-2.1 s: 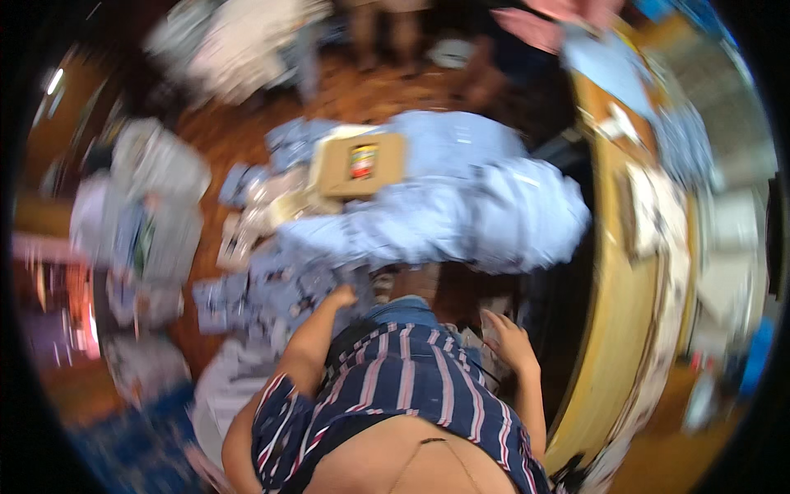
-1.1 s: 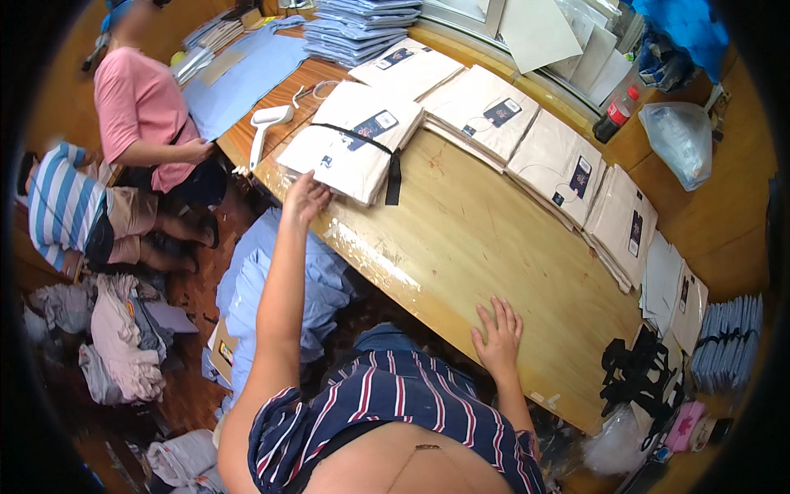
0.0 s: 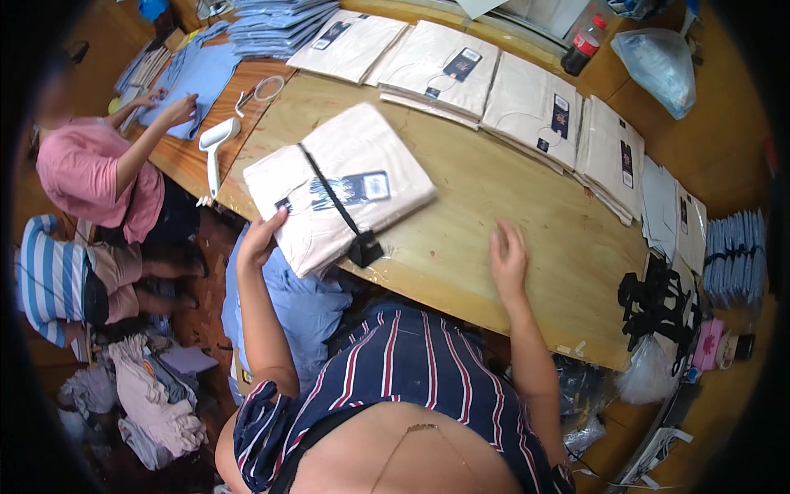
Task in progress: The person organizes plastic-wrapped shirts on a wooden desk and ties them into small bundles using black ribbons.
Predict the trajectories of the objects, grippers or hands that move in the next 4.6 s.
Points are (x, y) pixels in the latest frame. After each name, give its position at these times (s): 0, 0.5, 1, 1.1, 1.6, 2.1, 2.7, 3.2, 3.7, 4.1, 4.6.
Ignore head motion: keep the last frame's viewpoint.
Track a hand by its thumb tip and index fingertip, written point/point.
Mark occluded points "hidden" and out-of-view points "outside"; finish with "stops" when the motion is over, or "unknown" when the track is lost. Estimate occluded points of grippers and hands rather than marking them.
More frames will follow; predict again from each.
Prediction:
stack of plastic-wrapped cream shirts: (339, 188) (401, 208) (478, 252) (475, 251) (475, 248) (479, 248) (477, 252) (480, 251) (480, 253) (479, 252) (489, 254)
black ribbon: (333, 200) (384, 205) (478, 239) (455, 233) (449, 231) (450, 231) (506, 224) (576, 268) stops
small bunch of plastic-wrapped cream shirts: hidden hidden hidden hidden hidden hidden hidden hidden (600, 304) (606, 276) (569, 281)
left hand: (286, 208)/(287, 199) (356, 177)/(341, 149) (430, 177)/(430, 158) (410, 202)/(415, 189) (418, 222)/(413, 230) (357, 196)/(354, 195) (414, 230)/(419, 215) (421, 246)/(418, 235) (432, 253)/(425, 227) (430, 243)/(423, 233) (528, 323)/(538, 290)
right hand: (489, 238)/(495, 220) (443, 259)/(464, 228) (503, 275)/(501, 263) (478, 255)/(475, 238) (466, 246)/(464, 229) (467, 239)/(471, 233) (574, 236)/(581, 208) (574, 271)/(575, 265) (634, 329)/(651, 312) (654, 323)/(676, 300) (580, 293)/(573, 265)

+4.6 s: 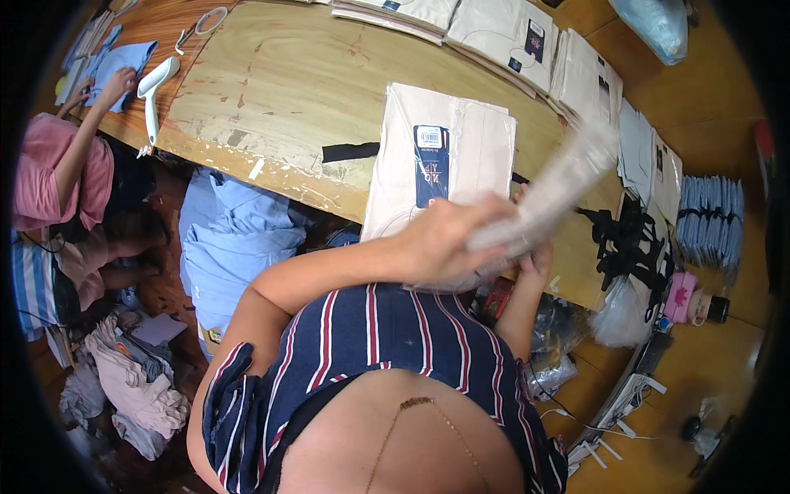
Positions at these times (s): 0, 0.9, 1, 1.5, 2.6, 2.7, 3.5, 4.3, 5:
black ribbon: (352, 152) (352, 152) (352, 152) (352, 152) (352, 152) (352, 152) (352, 152) (352, 152) (323, 144)
small bunch of plastic-wrapped cream shirts: (537, 204) (601, 326) (603, 327) (607, 346) hidden hidden hidden hidden hidden
plastic-wrapped cream shirt: (442, 163) (432, 175) (429, 174) (253, 133) hidden hidden hidden hidden hidden
plastic-wrapped cream shirt: (504, 36) (504, 36) (504, 36) (504, 36) (504, 36) (504, 36) (622, 10) (443, 173) hidden
left hand: (494, 249)/(503, 208) (379, 168)/(359, 165) (374, 171)/(355, 162) (200, 138)/(185, 134) (388, 172)/(366, 136) (387, 171)/(365, 135) (364, 137)/(390, 134) (358, 147)/(347, 120) (197, 133)/(190, 148)
right hand: (550, 219)/(540, 190) (630, 290)/(624, 268) (632, 289)/(627, 269) (638, 294)/(637, 281) (525, 103)/(527, 104) (526, 95)/(527, 98) unknown

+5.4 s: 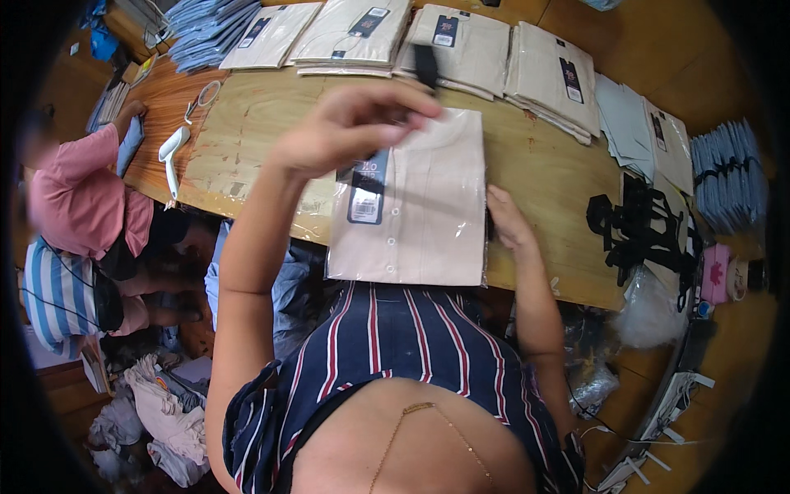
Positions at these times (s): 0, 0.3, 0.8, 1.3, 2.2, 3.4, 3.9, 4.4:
stack of plastic-wrapped cream shirts: (410, 200) (410, 200) (410, 200) (410, 200) (410, 200) (390, 175) (381, 166) (347, 156)
black ribbon: (383, 185) (398, 179) (409, 180) (401, 180) (505, 183) (360, 110) (339, 113) (292, 93)
left hand: (397, 147)/(429, 120) (502, 211)/(507, 201) (490, 205)/(488, 196) (489, 196)/(493, 192) (475, 209)/(476, 203) (253, 107)/(270, 123) (293, 107)/(292, 110) (312, 100)/(316, 99)
right hand: (478, 187)/(465, 187) (479, 203)/(474, 198) (502, 215)/(502, 225) (511, 208)/(505, 204) (491, 189)/(486, 184) (437, 127)/(446, 149) (374, 130)/(399, 137) (341, 101)/(354, 113)

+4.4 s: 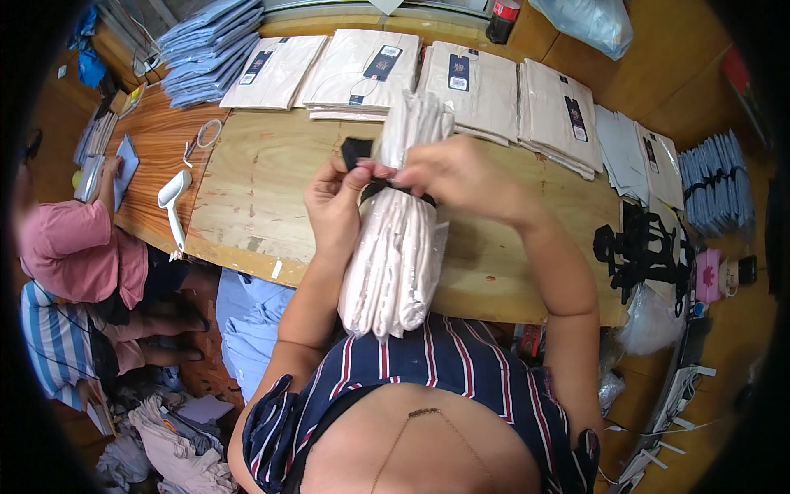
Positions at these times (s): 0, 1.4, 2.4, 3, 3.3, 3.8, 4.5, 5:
stack of plastic-wrapped cream shirts: (395, 222) (358, 206) (365, 205) (370, 209) stops
black ribbon: (383, 185) (357, 181) (370, 185) (375, 193) (379, 194) (373, 188) stops
left hand: (366, 170)/(368, 167) (333, 173)/(335, 164) (382, 217)/(364, 163) (378, 210)/(366, 158) (357, 180)/(359, 169) (334, 169)/(348, 171) (382, 217)/(375, 169) (381, 215)/(370, 169)
right hand: (405, 177)/(413, 186) (388, 202)/(392, 186) (400, 196)/(401, 190) (405, 216)/(402, 208) (410, 204)/(410, 200) (409, 172)/(403, 164) (408, 210)/(407, 203) (399, 198)/(402, 190)

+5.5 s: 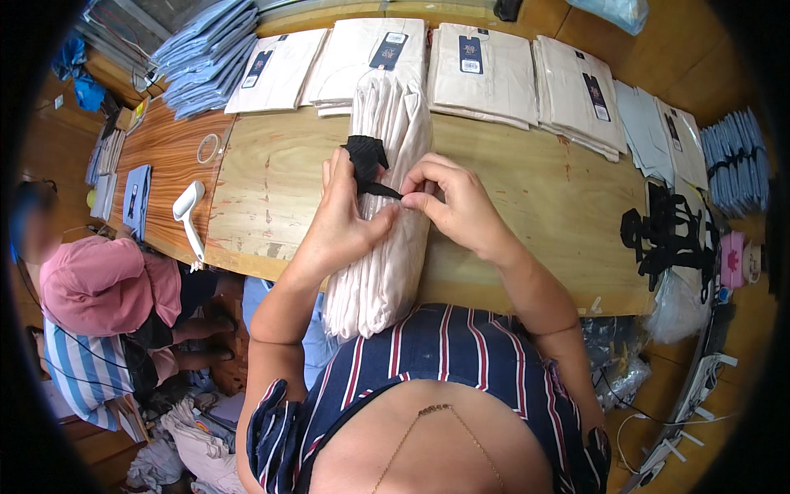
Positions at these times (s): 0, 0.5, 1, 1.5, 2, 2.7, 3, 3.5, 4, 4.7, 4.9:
stack of plastic-wrapped cream shirts: (383, 210) (386, 211) (388, 213) (387, 215) (374, 210) (377, 216) (402, 225) (392, 224) (406, 230) (395, 216) (388, 215)
black ribbon: (380, 189) (385, 202) (382, 205) (363, 194) (374, 209) (374, 208) (388, 208) (378, 209) (402, 215) (359, 184) (353, 177)
left hand: (391, 208)/(374, 168) (393, 209)/(380, 167) (380, 211)/(376, 178) (353, 189)/(359, 163) (269, 170)/(278, 199) (225, 188)/(248, 209) (329, 217)/(339, 207) (346, 211)/(349, 197) (344, 211)/(345, 212) (252, 180)/(255, 172) (357, 198)/(360, 183)
right hand: (414, 196)/(413, 189) (423, 219)/(421, 212) (417, 222)/(422, 208) (372, 182)/(375, 166) (415, 194)/(401, 209) (461, 149)/(463, 190) (434, 211)/(453, 207) (446, 220)/(460, 236) (512, 170)/(518, 223) (362, 196)/(396, 193) (357, 197)/(389, 193)

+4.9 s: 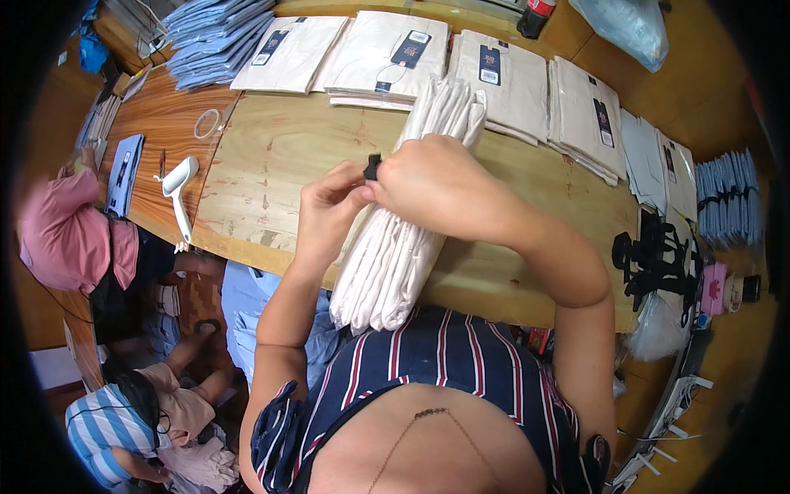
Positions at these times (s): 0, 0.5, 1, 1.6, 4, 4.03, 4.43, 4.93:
stack of plastic-wrapped cream shirts: (405, 212) (407, 207) (416, 220) (429, 217) (549, 165) (540, 164) (501, 214) (484, 267)
black ribbon: (373, 168) (419, 187) (403, 167) (429, 213) (553, 173) (547, 168) (503, 225) (492, 268)
left hand: (374, 191)/(377, 176) (379, 148)/(376, 148) (429, 172)/(431, 164) (429, 210)/(423, 204) (451, 164)/(411, 140) (449, 168)/(417, 149) (421, 182)/(419, 181) (416, 264)/(390, 221)
right hand: (376, 189)/(408, 189) (506, 140)/(492, 182) (426, 184)/(403, 143) (467, 231)/(459, 225) (601, 137)/(613, 133) (598, 138)/(610, 143) (578, 247)/(565, 236) (573, 238)/(568, 225)

